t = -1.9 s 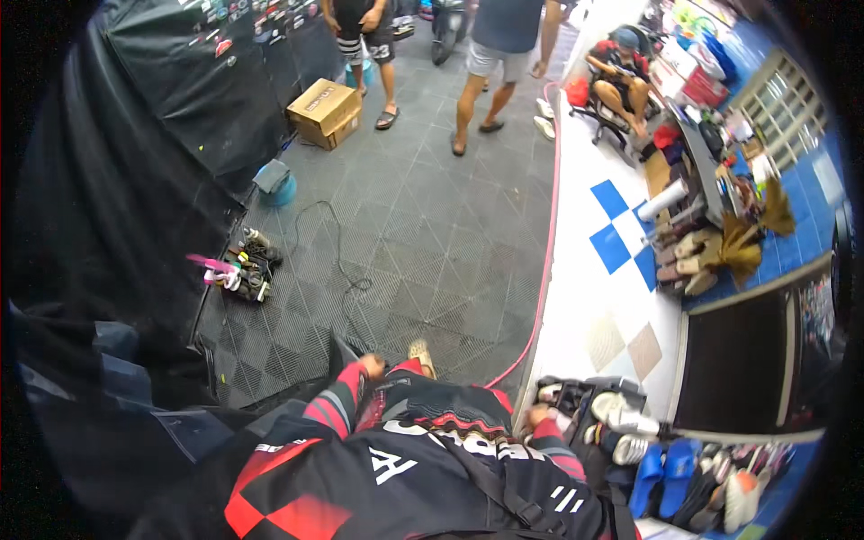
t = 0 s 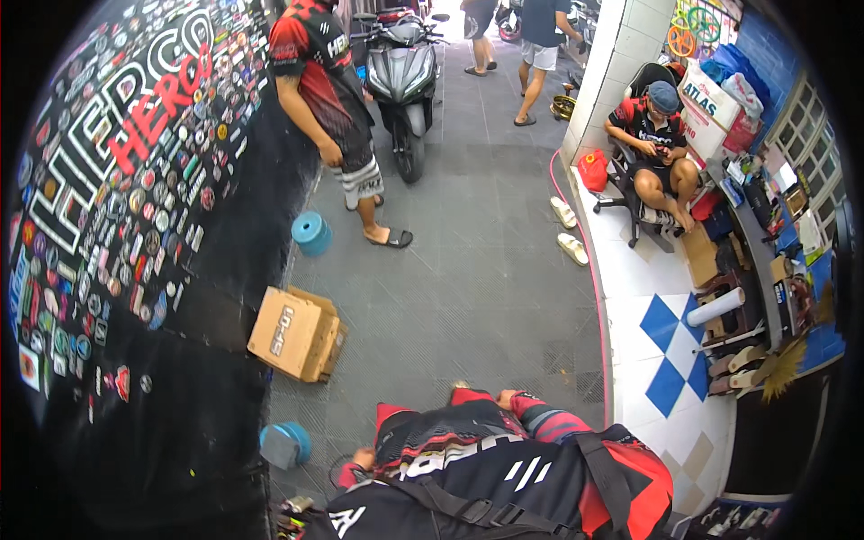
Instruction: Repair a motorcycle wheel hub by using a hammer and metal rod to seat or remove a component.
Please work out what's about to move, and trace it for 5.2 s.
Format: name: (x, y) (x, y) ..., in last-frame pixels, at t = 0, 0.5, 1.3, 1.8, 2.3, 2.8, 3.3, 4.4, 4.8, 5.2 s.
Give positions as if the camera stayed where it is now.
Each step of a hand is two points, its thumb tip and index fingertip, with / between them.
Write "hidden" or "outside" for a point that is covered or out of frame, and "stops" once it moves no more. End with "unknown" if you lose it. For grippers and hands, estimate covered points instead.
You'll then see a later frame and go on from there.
left hand: (381, 449)/(381, 445) (351, 409)/(355, 409) (375, 271)/(375, 277) (416, 223)/(414, 229) (424, 178)/(421, 183) (423, 158)/(422, 163) (432, 150)/(431, 155) (474, 67)/(474, 69) (493, 56)/(492, 58) (523, 51)/(522, 53)
right hand: (492, 395)/(496, 395) (478, 320)/(483, 320) (508, 303)/(510, 309) (531, 244)/(530, 250) (526, 194)/(525, 200) (499, 166)/(502, 171) (477, 99)/(478, 105) (536, 78)/(537, 82) (531, 86)/(531, 91) (533, 78)/(532, 82)

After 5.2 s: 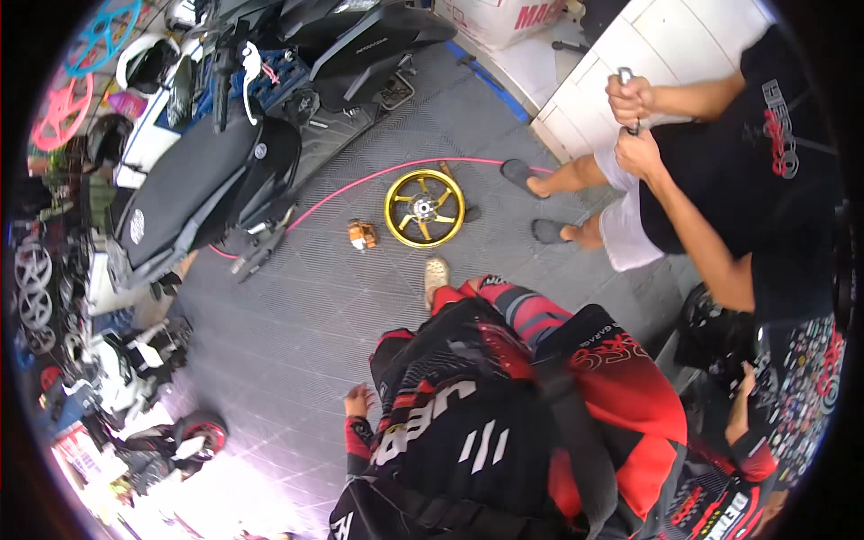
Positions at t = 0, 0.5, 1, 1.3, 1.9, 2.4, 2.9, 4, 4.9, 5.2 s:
orange cordless impact wrench: (362, 235) (362, 235) (362, 235) (362, 235) (360, 225) (318, 209) (315, 217) stops
metal rod impact driver: (629, 101) (629, 101) (629, 101) (629, 101) (629, 101) (629, 101) (629, 101) (629, 101) (629, 101) (503, 172)
left hand: (362, 383)/(365, 380) (299, 316)/(303, 318) (308, 289)/(309, 291) (336, 273)/(341, 265) (350, 238)/(351, 222) (318, 206)/(305, 193) (317, 212)/(306, 202) (405, 221)/(412, 212) (417, 222)/(428, 205) (421, 219)/(430, 205)
right hand: (469, 292)/(475, 289) (441, 293)/(444, 298) (401, 379)/(408, 380) (408, 344)/(406, 347) (449, 237)/(457, 240) (449, 229)/(459, 231) (456, 237)/(464, 239) (469, 223)/(488, 219) (483, 177)/(507, 163) (497, 170)/(506, 163)

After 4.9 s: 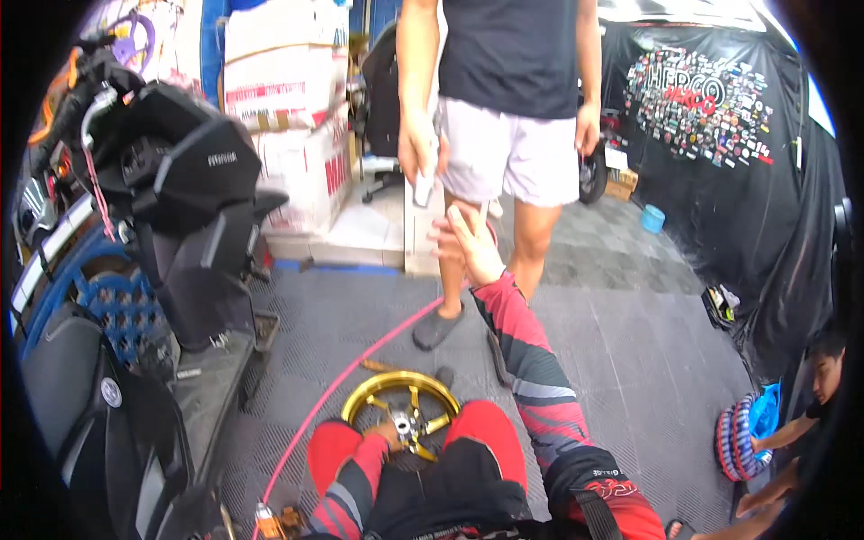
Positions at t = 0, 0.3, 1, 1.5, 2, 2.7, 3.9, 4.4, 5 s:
metal rod impact driver: (425, 182) (459, 204) (438, 369) (432, 414) (431, 416) (429, 406) (427, 408) (420, 410) (417, 418)
left hand: (403, 445)/(396, 419) (402, 442)/(396, 422) (401, 446)/(392, 433) (400, 448)/(392, 443) (393, 437)/(397, 436) (396, 434)/(396, 428) (413, 435)/(411, 428) (405, 435)/(404, 427) (401, 438)/(396, 430)
right hand: (451, 212)/(452, 202) (454, 200)/(452, 200) (436, 378)/(441, 372) (427, 413)/(435, 402) (432, 418)/(438, 409) (418, 408)/(434, 406) (417, 415)/(425, 405) (412, 418)/(415, 407) (415, 427)/(416, 414)

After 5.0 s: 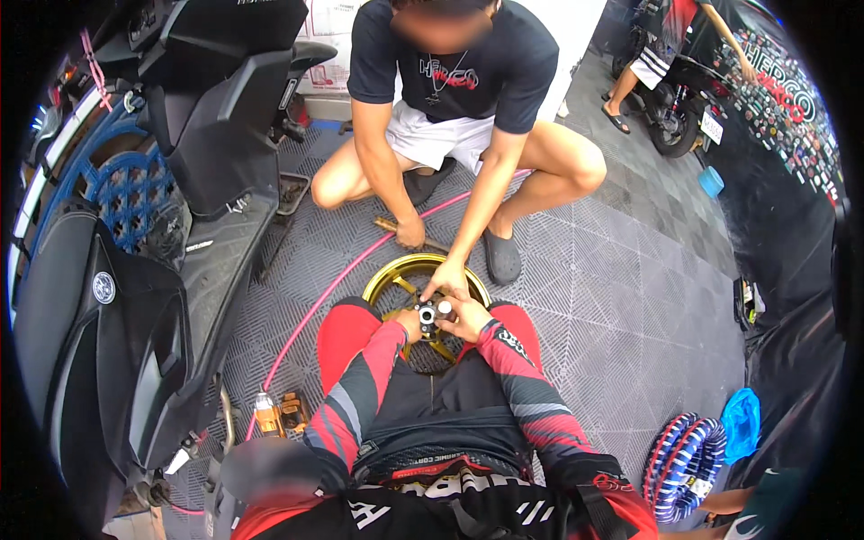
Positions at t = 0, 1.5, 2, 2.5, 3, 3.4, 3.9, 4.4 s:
metal rod impact driver: (443, 310) hidden hidden (450, 295) stops
left hand: (420, 328)/(415, 318) (414, 326)/(413, 319) (420, 326)/(418, 318) (418, 329)/(418, 323) (415, 334)/(416, 325) (417, 329)/(415, 323) (432, 312)/(444, 297) (440, 304)/(449, 298)
right hand: (439, 321)/(442, 305) (519, 263)/(509, 270) (539, 262)/(527, 267) (537, 259)/(526, 266) (532, 262)/(520, 269) (533, 260)/(522, 266) (502, 261)/(495, 263) (306, 178)/(323, 198)

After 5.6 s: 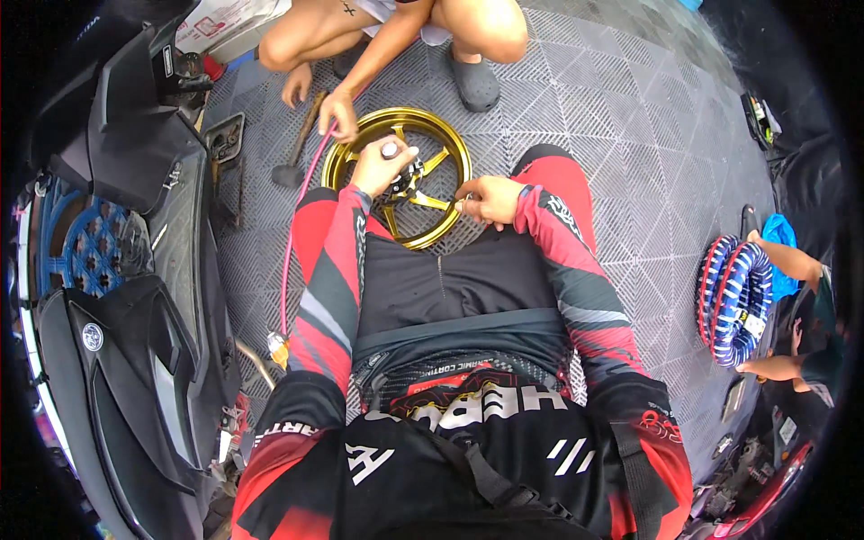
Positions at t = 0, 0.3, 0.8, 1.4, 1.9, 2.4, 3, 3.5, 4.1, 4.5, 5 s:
metal rod impact driver: (391, 154) (391, 150) (389, 150) (399, 152) (412, 147) (410, 146) (382, 159) (382, 159) (382, 159) (386, 136) (390, 154)
steel claw hammer: hidden hidden hidden (236, 70) (275, 72) (349, 57) (519, 227) (548, 258) (502, 198) (423, 124) (436, 170)
left hand: (413, 150)/(406, 153) (411, 136)/(408, 152) (412, 142)/(405, 156) (416, 135)/(413, 151) (425, 136)/(425, 141) (425, 134)/(422, 141) (551, 313)/(549, 246) (566, 298)/(565, 257) (454, 231)/(452, 218) (426, 133)/(413, 109) (418, 143)/(418, 143)
right hand: (460, 203)/(463, 200) (458, 200)/(462, 202) (537, 122)/(525, 122) (407, 105)/(405, 86) (274, 105)/(285, 55) (361, 22)/(366, 26) (600, 165)/(553, 216) (592, 264)/(514, 290) (534, 219)/(530, 239) (444, 155)/(452, 140) (436, 180)/(451, 178)

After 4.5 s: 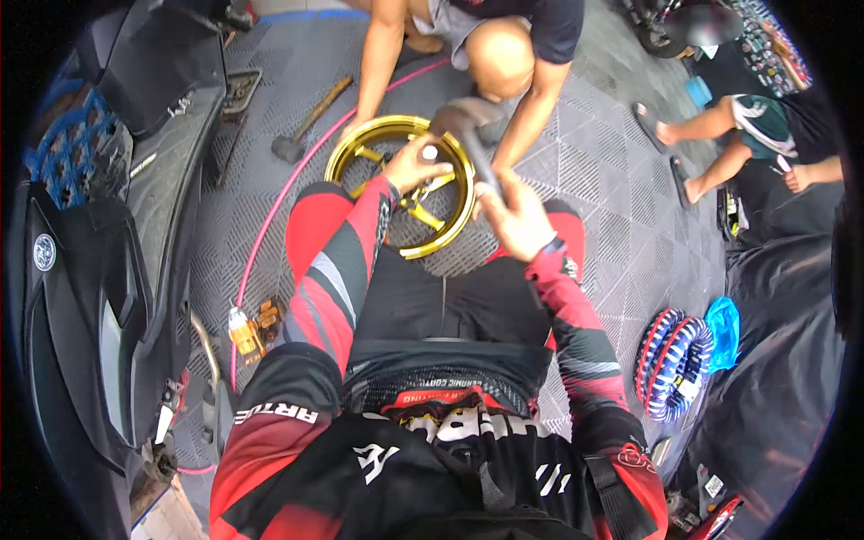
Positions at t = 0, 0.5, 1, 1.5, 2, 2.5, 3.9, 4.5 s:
metal rod impact driver: (427, 155) (418, 173) (419, 179) (418, 172) (417, 172) (419, 171) (423, 168) (417, 172)
steel claw hammer: (479, 159) (461, 201) (464, 219) (472, 192) (459, 183) (466, 192) (488, 177) (468, 196)
left hand: (449, 164)/(442, 137) (434, 169)/(432, 169) (439, 172)/(444, 169) stops
right hand: (479, 191)/(484, 180) (452, 210)/(462, 212) (457, 228)/(457, 238) (472, 213)/(480, 232) (464, 207)/(475, 226) (472, 225)/(483, 240) (486, 226)/(499, 251) (480, 241)/(496, 264)

